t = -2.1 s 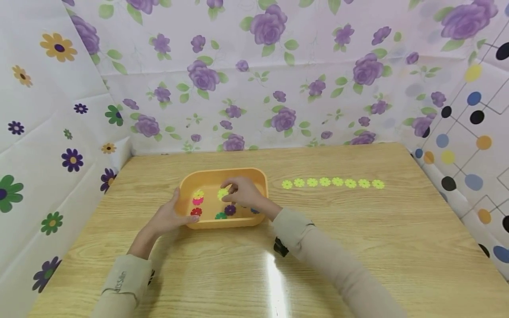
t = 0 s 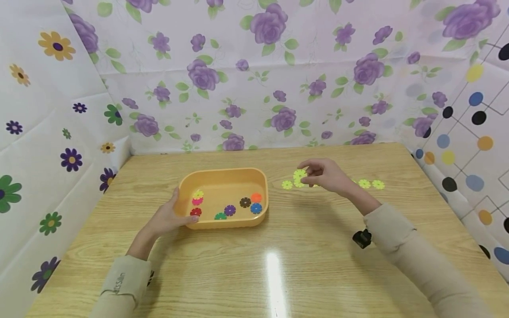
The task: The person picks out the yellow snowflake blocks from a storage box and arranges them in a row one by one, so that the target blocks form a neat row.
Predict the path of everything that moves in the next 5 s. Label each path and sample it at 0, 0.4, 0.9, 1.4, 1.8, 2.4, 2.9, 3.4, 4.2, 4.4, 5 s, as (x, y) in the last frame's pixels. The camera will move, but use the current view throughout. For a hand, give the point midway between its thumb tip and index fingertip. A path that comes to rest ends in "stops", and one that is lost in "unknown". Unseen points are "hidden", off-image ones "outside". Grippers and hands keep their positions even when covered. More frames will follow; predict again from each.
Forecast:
yellow snowflake block: (300, 176) (320, 173) (352, 169) (372, 167) (385, 170) (391, 183) stops
right hand: (295, 174) (315, 172) (344, 167) (365, 165) (377, 167) (386, 179) (382, 172) (345, 165) (297, 167) (285, 170) (245, 177)

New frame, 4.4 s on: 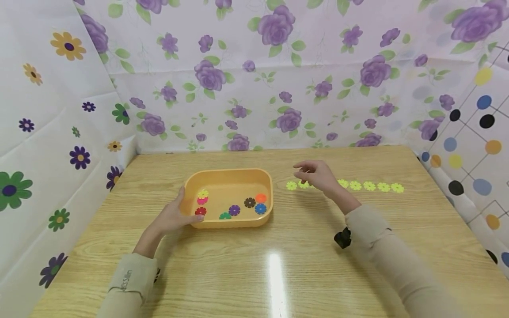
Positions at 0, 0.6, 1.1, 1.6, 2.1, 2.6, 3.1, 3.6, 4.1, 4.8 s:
right hand: (290, 170) (251, 177) (227, 185) (214, 189) (206, 191) (201, 192) (201, 196) (204, 195) (201, 191) (205, 187)

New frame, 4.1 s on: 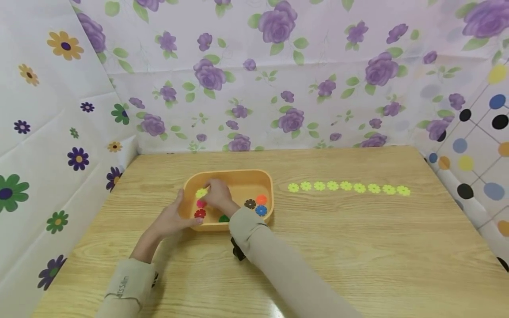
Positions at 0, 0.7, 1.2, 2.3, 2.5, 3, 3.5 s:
yellow snowflake block: (201, 193) (206, 188) (217, 183) (256, 180) (266, 179) (292, 183) (327, 185)
right hand: (201, 193) (204, 189) (215, 183) (253, 181) (263, 181) (289, 183) (318, 186)

